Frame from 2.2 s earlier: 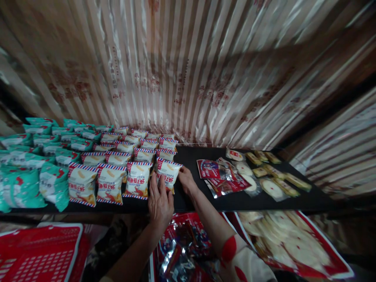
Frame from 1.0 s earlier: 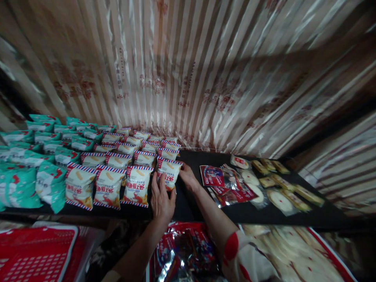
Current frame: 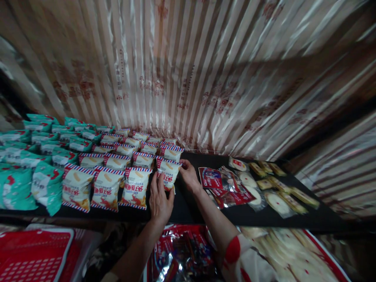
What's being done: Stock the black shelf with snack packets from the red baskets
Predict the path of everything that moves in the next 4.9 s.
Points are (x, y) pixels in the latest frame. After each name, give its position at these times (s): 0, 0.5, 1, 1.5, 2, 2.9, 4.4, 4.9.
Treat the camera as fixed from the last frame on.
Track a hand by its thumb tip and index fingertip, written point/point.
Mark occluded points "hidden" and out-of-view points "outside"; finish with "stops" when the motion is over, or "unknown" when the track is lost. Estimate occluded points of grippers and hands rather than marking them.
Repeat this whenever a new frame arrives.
white snack packet with striped edges: hidden hidden hidden hidden hidden (229, 262) (170, 194) (165, 190)
left hand: (169, 188)/(162, 173) (166, 187)/(161, 174) (166, 188)/(163, 175) (166, 193)/(166, 180) (190, 233)/(199, 226) outside/(213, 247) (158, 215)/(154, 201) (141, 212)/(136, 194)
right hand: (176, 165)/(178, 164) (173, 167)/(174, 165) (180, 174)/(177, 173) (172, 187)/(171, 183) (209, 227)/(206, 219) outside/(237, 258) (171, 210)/(171, 197) (164, 204)/(169, 188)

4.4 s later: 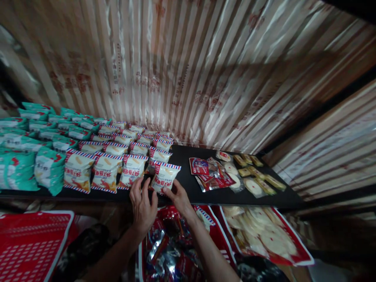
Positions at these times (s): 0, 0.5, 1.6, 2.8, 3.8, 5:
white snack packet with striped edges: (163, 177) (159, 174) (155, 172) stops
white snack packet with striped edges: (204, 219) (204, 219) (204, 219) (200, 217) (199, 210) (183, 187)
left hand: (153, 191)/(150, 180) (138, 190)/(135, 175) (149, 189)/(143, 176) (193, 233)/(198, 218) unknown
right hand: (165, 188)/(165, 179) (159, 184)/(163, 172) (155, 184)/(162, 172) (209, 223)/(204, 219) (206, 212)/(201, 200) (185, 193)/(182, 185)

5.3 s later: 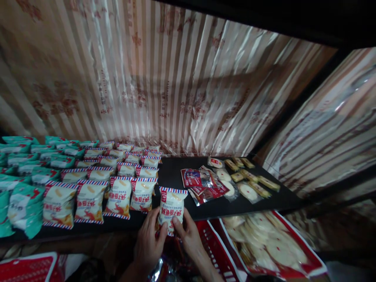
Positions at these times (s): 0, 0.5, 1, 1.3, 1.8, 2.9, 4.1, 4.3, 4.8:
white snack packet with striped edges: (172, 208) (188, 189) (180, 159) (173, 155) (169, 154) (167, 158) stops
white snack packet with striped edges: hidden hidden hidden hidden hidden hidden (183, 256) (181, 255) (170, 250)
left hand: (162, 223)/(160, 210) (183, 206)/(177, 192) (178, 171)/(175, 164) (176, 166)/(173, 162) (174, 167)/(172, 163) outside/(202, 270) (175, 275)/(167, 258) (169, 266)/(160, 252) (160, 274)/(152, 261)
right hand: (174, 217)/(172, 207) (190, 196)/(189, 187) (182, 164)/(183, 162) (176, 158)/(176, 157) (173, 156)/(175, 155) (209, 274)/(204, 259) (197, 256)/(191, 250) (195, 250)/(189, 248) (175, 278)/(170, 255)

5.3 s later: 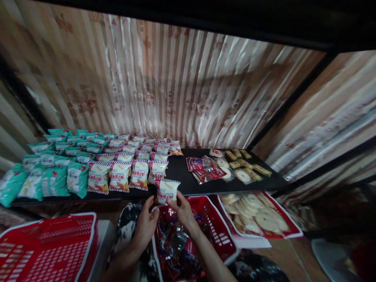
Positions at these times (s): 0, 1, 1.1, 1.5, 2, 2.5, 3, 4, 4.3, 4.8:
white snack packet with striped edges: (167, 192) (157, 182) (158, 182) (160, 180) (160, 181) (161, 181) (159, 180) (155, 180) stops
left hand: (157, 208)/(154, 198) (143, 192)/(144, 182) (142, 190)/(143, 180) (142, 191)/(144, 180) (141, 184)/(144, 176) (144, 165)/(148, 156) (142, 164)/(147, 164) (142, 167)/(146, 161) (142, 177)/(143, 166) (150, 190)/(154, 179)
right hand: (168, 199)/(168, 189) (158, 190)/(161, 181) (159, 189)/(162, 179) (161, 185)/(162, 177) (160, 187)/(162, 180) (161, 188)/(163, 180) (160, 186)/(162, 178) (156, 187)/(161, 178) stops

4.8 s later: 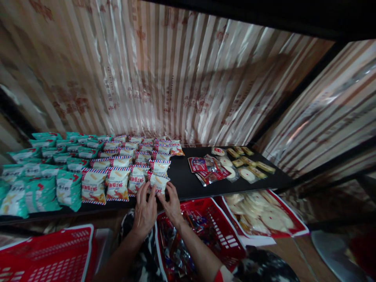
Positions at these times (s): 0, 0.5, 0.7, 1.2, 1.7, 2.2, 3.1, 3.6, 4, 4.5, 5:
white snack packet with striped edges: (176, 148) (176, 148) (176, 148) (176, 148) (176, 148) (176, 148) (177, 147) (193, 142) (205, 177) (174, 207) (161, 193)
left hand: (153, 198)/(156, 185) (157, 197)/(151, 183) (157, 196)/(150, 181) (157, 195)/(151, 180) (161, 189)/(154, 177) (162, 189)/(153, 176) (161, 187)/(154, 176) (162, 188)/(156, 176) (161, 191)/(158, 179) (148, 193)/(149, 181) (141, 193)/(145, 189)
right hand: (159, 193)/(162, 185) (171, 182)/(171, 176) (166, 172)/(168, 166) (166, 166)/(167, 167) (169, 165)/(170, 167) (172, 164)/(171, 164) (178, 149)/(183, 147) (191, 147)/(193, 148) (205, 185)/(207, 180) (175, 219)/(178, 202) (164, 204)/(166, 190)

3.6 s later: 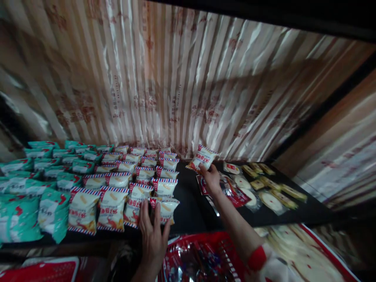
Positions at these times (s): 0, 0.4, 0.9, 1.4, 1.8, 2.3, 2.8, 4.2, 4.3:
white snack packet with striped edges: (202, 159) (224, 217) (179, 268) (162, 242) (130, 251) (127, 232) (135, 223) (136, 219) (136, 219)
left hand: (164, 219)/(158, 205) (163, 225)/(159, 209) (145, 228)/(148, 211) (137, 228)/(143, 220) (114, 227)/(122, 219) (108, 227)/(115, 215) (123, 196)/(129, 193) (127, 174)/(133, 174) (130, 167)/(136, 168)
right hand: (201, 165)/(202, 165) (225, 229)/(225, 217) outside/(185, 249) (166, 259)/(170, 230) (135, 271)/(142, 240) (131, 248)/(138, 227) (141, 239)/(147, 218) (169, 252)/(165, 246) (186, 246)/(181, 240)

